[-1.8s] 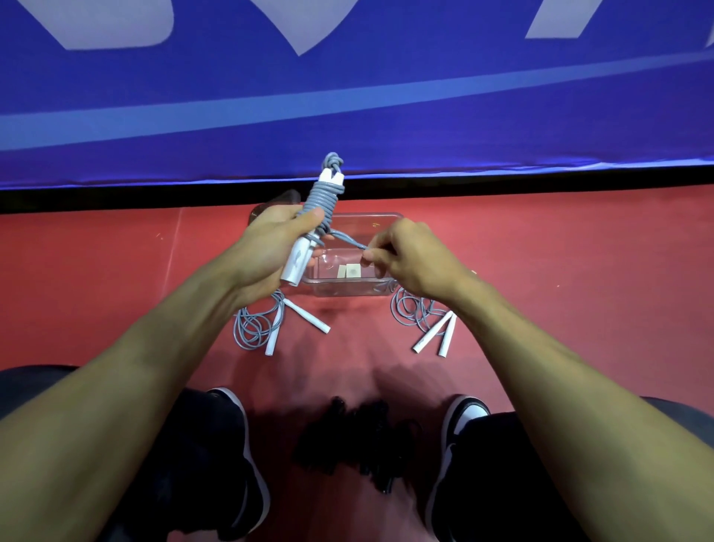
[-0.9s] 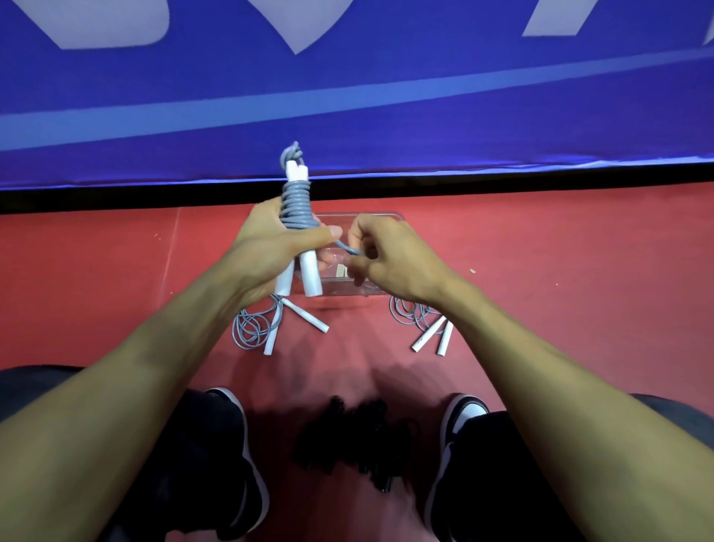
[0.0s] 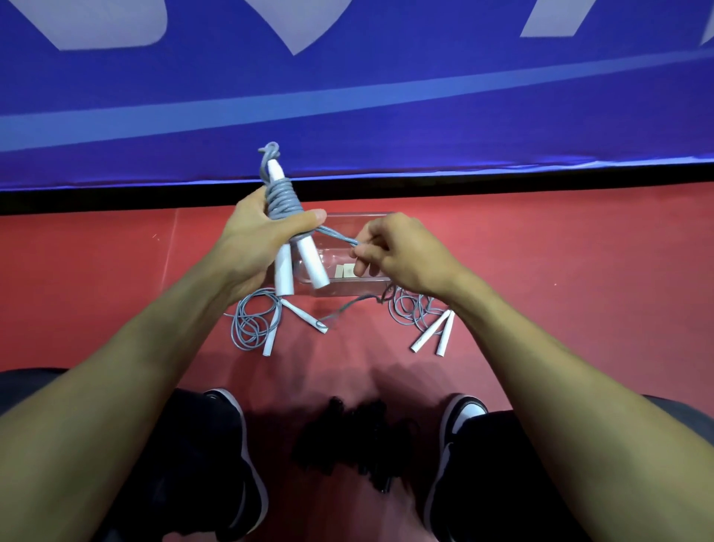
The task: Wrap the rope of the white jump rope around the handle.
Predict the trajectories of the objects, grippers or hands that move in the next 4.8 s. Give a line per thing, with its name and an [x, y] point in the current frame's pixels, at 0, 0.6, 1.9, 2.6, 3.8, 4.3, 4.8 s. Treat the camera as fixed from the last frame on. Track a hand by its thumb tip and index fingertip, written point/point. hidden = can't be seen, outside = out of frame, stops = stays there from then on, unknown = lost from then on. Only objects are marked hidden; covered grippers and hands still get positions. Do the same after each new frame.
gray jump rope with white handles: [287, 211] [305, 219] [314, 231] [294, 221] [307, 241] [317, 246] [314, 234]
left hand: [326, 217]/[295, 209] [338, 231]/[334, 212] [362, 247]/[338, 234] [339, 233]/[312, 206] [340, 227]/[333, 220] [334, 238]/[342, 228] [346, 246]/[328, 223]
right hand: [358, 247]/[359, 261] [370, 249]/[369, 260] [343, 258]/[352, 268] [358, 239]/[362, 275] [343, 249]/[354, 280] [371, 267]/[364, 280] [348, 261]/[361, 265]

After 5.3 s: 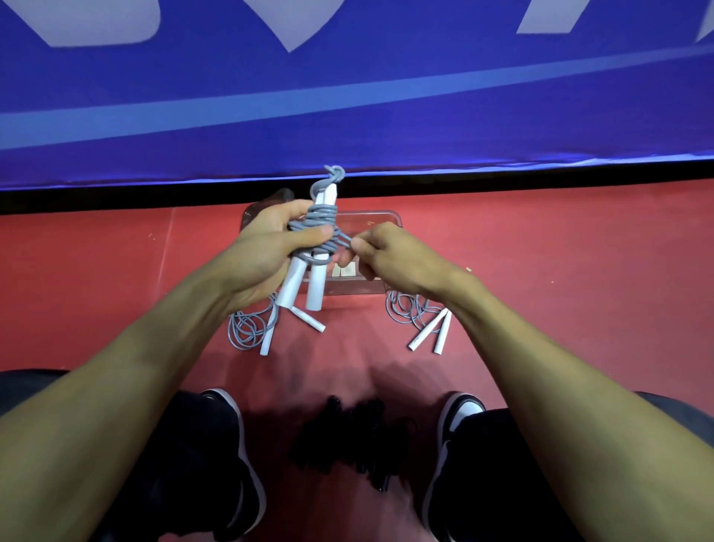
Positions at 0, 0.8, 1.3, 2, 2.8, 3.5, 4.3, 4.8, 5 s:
gray jump rope with white handles: [316, 238] [298, 224] [307, 233] [319, 241] [322, 237] [322, 239] [318, 240] [306, 227] [308, 227]
left hand: [339, 235]/[340, 217] [330, 225]/[318, 220] [349, 241]/[330, 229] [329, 214]/[336, 218] [322, 210]/[339, 213] [354, 242]/[348, 231] [334, 227]/[330, 219] [341, 229]/[323, 218] [340, 222]/[325, 217]
right hand: [355, 239]/[348, 266] [343, 238]/[350, 268] [341, 254]/[345, 276] [326, 259]/[366, 273] [323, 256]/[362, 270] [317, 270]/[330, 278] [330, 243]/[352, 271] [326, 259]/[343, 291] [327, 262]/[340, 293]

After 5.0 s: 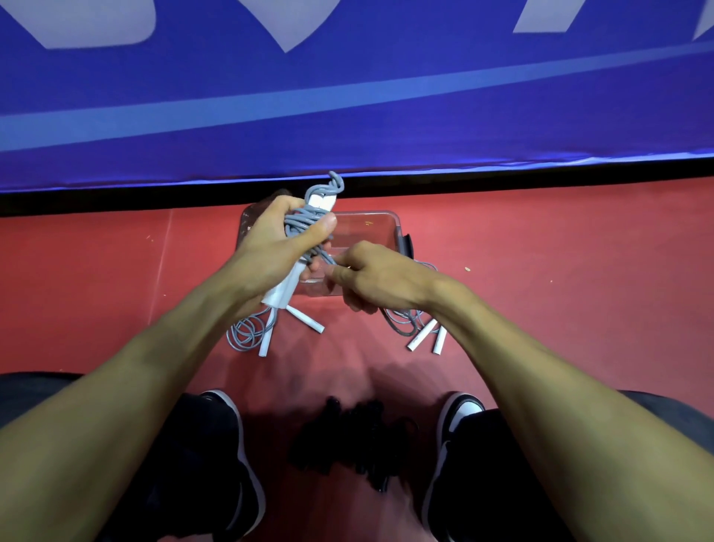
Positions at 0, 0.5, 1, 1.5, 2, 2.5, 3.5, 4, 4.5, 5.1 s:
gray jump rope with white handles: [305, 228] [308, 233] [316, 233] [318, 228] [313, 226] [309, 230] [330, 233] [348, 251] [363, 305] [362, 343]
left hand: [336, 222]/[322, 217] [340, 254]/[317, 220] [334, 222]/[330, 212] [352, 248]/[335, 221] [335, 235]/[316, 206] [350, 239]/[320, 216] [348, 246]/[330, 227] [345, 272]/[348, 245] [368, 321]/[358, 299] [358, 351]/[357, 337]
right hand: [324, 262]/[338, 293] [343, 265]/[342, 288] [317, 252]/[337, 281] [318, 262]/[350, 280] [311, 265]/[325, 292] [316, 263]/[330, 282] [341, 259]/[361, 266] [359, 276]/[370, 267] [373, 326]/[378, 330] [361, 355]/[373, 355]

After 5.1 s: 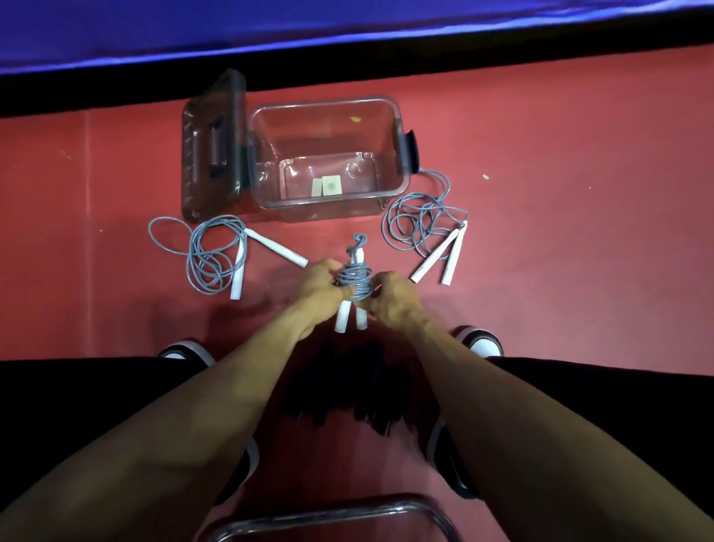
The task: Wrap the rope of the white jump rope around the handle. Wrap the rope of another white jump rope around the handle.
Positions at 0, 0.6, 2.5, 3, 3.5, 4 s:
gray jump rope with white handles: [355, 282] [336, 296] [329, 298] stops
gray jump rope with white handles: [226, 255] [226, 255] [248, 256] [232, 240] [64, 210] [87, 86]
left hand: [350, 293]/[347, 276] [331, 303]/[330, 286] [280, 287]/[266, 279] [252, 253]/[267, 235] [200, 84]/[193, 114] outside/[268, 37]
right hand: [354, 297]/[369, 295] [328, 313]/[341, 316] [282, 286]/[284, 277] [259, 272]/[255, 260] [138, 208]/[186, 251] [347, 26]/outside

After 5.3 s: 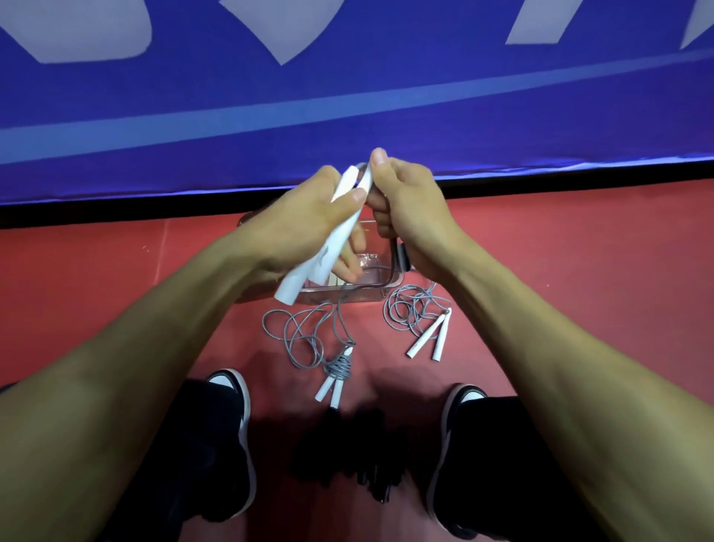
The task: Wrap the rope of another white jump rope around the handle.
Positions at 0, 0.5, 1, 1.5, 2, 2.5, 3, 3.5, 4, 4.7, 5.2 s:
gray jump rope with white handles: [331, 232] [330, 209] [332, 241] [338, 220] [340, 202] [334, 199] [322, 212] [332, 199] [325, 182] [313, 200] [336, 212]
left hand: [366, 191]/[359, 205] [346, 205]/[317, 217] [355, 226]/[349, 246] [363, 214]/[359, 222] [348, 208]/[318, 221] [350, 200]/[327, 224] [342, 215]/[330, 223] [362, 201]/[346, 196] [340, 174]/[345, 208] [318, 196]/[354, 173] [346, 208]/[346, 142]
right hand: [373, 151]/[370, 190] [325, 172]/[358, 219] [338, 167]/[357, 216] [363, 150]/[389, 194] [344, 178]/[368, 203] [341, 169]/[367, 201] [334, 169]/[360, 219] [331, 162]/[367, 212] [348, 137]/[371, 190] [352, 177]/[343, 210] [325, 169]/[344, 226]

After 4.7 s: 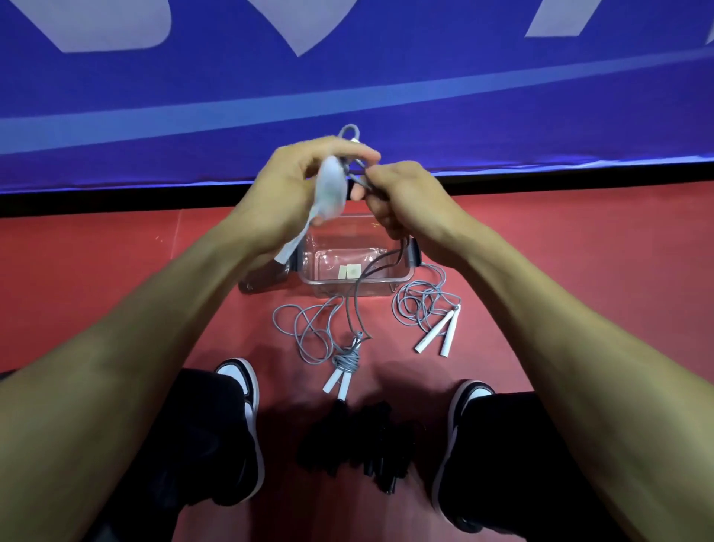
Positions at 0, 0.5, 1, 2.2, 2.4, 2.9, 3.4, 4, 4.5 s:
gray jump rope with white handles: [331, 190] [354, 202] [345, 187] [340, 218] [337, 216] [342, 218] [348, 203] [350, 196] [327, 213]
left hand: [336, 186]/[373, 163] [364, 199]/[365, 132] [362, 184]/[337, 215] [355, 216]/[352, 219] [356, 214]/[346, 215] [369, 219]/[352, 230] [354, 216]/[362, 223] [360, 206]/[356, 232] [349, 166]/[353, 225]
right hand: [370, 168]/[360, 200] [344, 159]/[361, 217] [349, 158]/[364, 195] [409, 153]/[393, 166] [405, 154]/[398, 164] [401, 124]/[407, 164] [409, 169]/[396, 158] [378, 169]/[361, 167] [385, 176]/[392, 198]

